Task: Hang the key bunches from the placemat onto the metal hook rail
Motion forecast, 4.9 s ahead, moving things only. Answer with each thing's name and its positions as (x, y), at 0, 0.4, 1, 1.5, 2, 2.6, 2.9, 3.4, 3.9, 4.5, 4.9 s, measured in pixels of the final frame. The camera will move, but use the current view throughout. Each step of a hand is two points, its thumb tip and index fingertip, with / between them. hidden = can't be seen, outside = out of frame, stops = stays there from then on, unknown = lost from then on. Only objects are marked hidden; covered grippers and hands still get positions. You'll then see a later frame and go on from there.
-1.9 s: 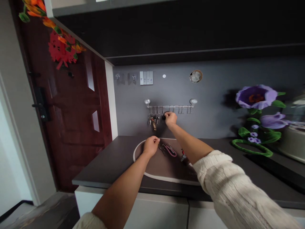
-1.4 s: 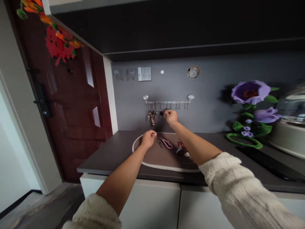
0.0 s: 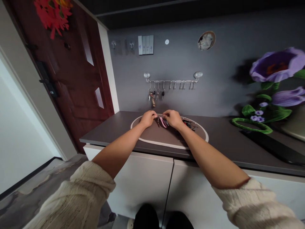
key bunch with pink loop strap: (162, 122) (157, 120) (158, 115) (158, 114) (159, 114) (163, 114) (165, 114) (169, 108) (172, 98) (169, 97) (169, 99)
left hand: (156, 116)/(157, 117) (155, 111)/(157, 113) (153, 109)/(156, 111) (152, 108)/(154, 109) (156, 106)/(156, 107) (160, 108)/(160, 108) (160, 110)/(160, 112) (160, 113)/(160, 116) stops
right hand: (165, 116)/(162, 115) (159, 114)/(159, 113) (162, 113)/(161, 112) (161, 113)/(160, 114) (160, 110)/(160, 109) (164, 108)/(164, 109) (166, 107)/(166, 108) (171, 98)/(170, 101) (174, 90)/(173, 90) (172, 89)/(171, 90) (171, 92)/(171, 92)

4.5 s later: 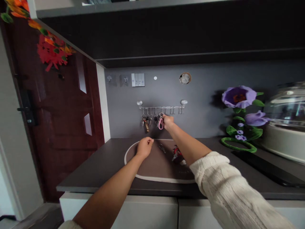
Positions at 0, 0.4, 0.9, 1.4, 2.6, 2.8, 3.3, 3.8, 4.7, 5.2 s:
small silver key bunch: (162, 148) (162, 148) (162, 148) (162, 148) (162, 147) (162, 146) (161, 142) (161, 141) (167, 132) (169, 119)
left hand: (153, 140)/(154, 143) (153, 140)/(154, 143) (153, 141)/(154, 143) (151, 144)/(152, 144) (158, 142)/(159, 142) (159, 140)/(159, 140) (159, 137)/(159, 137) (161, 136)/(160, 136) (162, 140)/(162, 144) (161, 140)/(161, 144)
right hand: (162, 115)/(162, 115) (162, 117)/(162, 117) (163, 119)/(162, 119) (164, 127)/(162, 125) (165, 146)/(163, 145) (164, 145)/(163, 145) (162, 140)/(162, 140) (161, 138)/(162, 139) (167, 130)/(167, 131) (170, 117)/(170, 116)

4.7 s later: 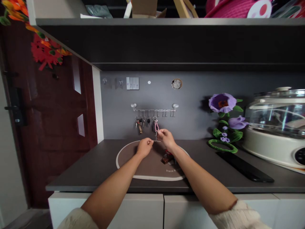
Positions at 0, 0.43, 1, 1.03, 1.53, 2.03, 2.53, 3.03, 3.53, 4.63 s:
small silver key bunch: (157, 134) (160, 121) (158, 120) (158, 120) stops
left hand: (153, 141)/(153, 144) (153, 141)/(153, 145) (152, 141)/(153, 144) (152, 141)/(153, 144) (152, 140)/(152, 144) (152, 140)/(152, 144) (152, 141)/(152, 144) (152, 145)/(152, 145) (159, 146)/(159, 145) (165, 153)/(164, 153)
right hand: (158, 131)/(159, 132) (161, 119)/(161, 119) (160, 117)/(160, 117) (159, 117)/(159, 117) (159, 117)/(159, 117) (160, 120)/(159, 119) (161, 121)/(160, 121) (164, 125)/(163, 126) (169, 140)/(169, 141) (170, 147)/(170, 148)

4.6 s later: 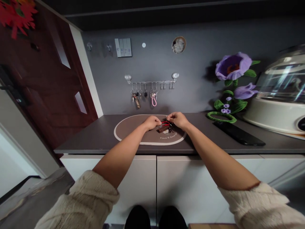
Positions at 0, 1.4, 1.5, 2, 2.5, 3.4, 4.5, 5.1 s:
key bunch with red tag: (165, 123) (159, 118) (159, 117) (158, 115) (158, 114) (161, 113) (160, 93) (160, 94)
left hand: (162, 124)/(162, 124) (158, 110)/(158, 112) (158, 109)/(158, 111) (158, 108)/(157, 110) (156, 106)/(156, 107) (159, 109)/(159, 110) (153, 108)/(154, 111) (153, 108)/(153, 111)
right hand: (168, 119)/(167, 119) (164, 117)/(164, 120) (163, 118)/(164, 120) (161, 121)/(161, 121) (162, 118)/(162, 119) (166, 106)/(165, 108) (163, 86)/(163, 87) (164, 88)/(164, 88)

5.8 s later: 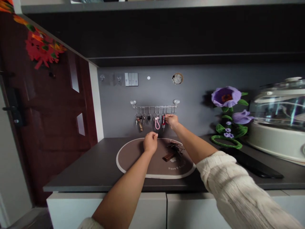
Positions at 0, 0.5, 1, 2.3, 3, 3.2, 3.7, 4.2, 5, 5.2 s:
black key bunch with brown leather strap: (173, 151) (173, 151) (173, 151) (168, 145) (166, 140) (166, 140) (165, 140) (167, 140) (174, 143) (173, 143)
left hand: (157, 134)/(157, 136) (161, 138)/(162, 138) (170, 145)/(169, 145) (163, 137)/(164, 138) (157, 132)/(159, 132) (156, 132)/(159, 131) (158, 132)/(160, 132) (159, 132)/(161, 133) (166, 137)/(165, 136) (169, 139)/(169, 138)
right hand: (165, 117)/(165, 116) (166, 122)/(165, 121) (173, 139)/(173, 138) (172, 142)/(172, 143) (172, 139)/(169, 136) (171, 141)/(168, 135) (169, 141)/(166, 139) (171, 138)/(170, 137) (175, 133)/(172, 134) (173, 135)/(170, 136)

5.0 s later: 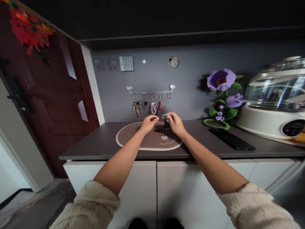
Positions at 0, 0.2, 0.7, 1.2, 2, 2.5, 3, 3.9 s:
black key bunch with brown leather strap: (166, 123) (165, 123) (163, 123) (165, 118) (164, 102) (165, 105) (164, 105) (163, 106)
left hand: (160, 119)/(159, 118) (162, 121)/(163, 119) (161, 119)/(161, 118) (157, 116)/(158, 119) (154, 118)/(155, 122) (154, 118)/(155, 122) (154, 118)/(155, 123) (157, 123)/(158, 123)
right hand: (168, 115)/(166, 116) (166, 117)/(164, 118) (164, 118)/(163, 119) (167, 112)/(167, 114) (167, 99)/(166, 98) (166, 100)/(166, 100) (166, 100)/(166, 102) (167, 117)/(167, 117)

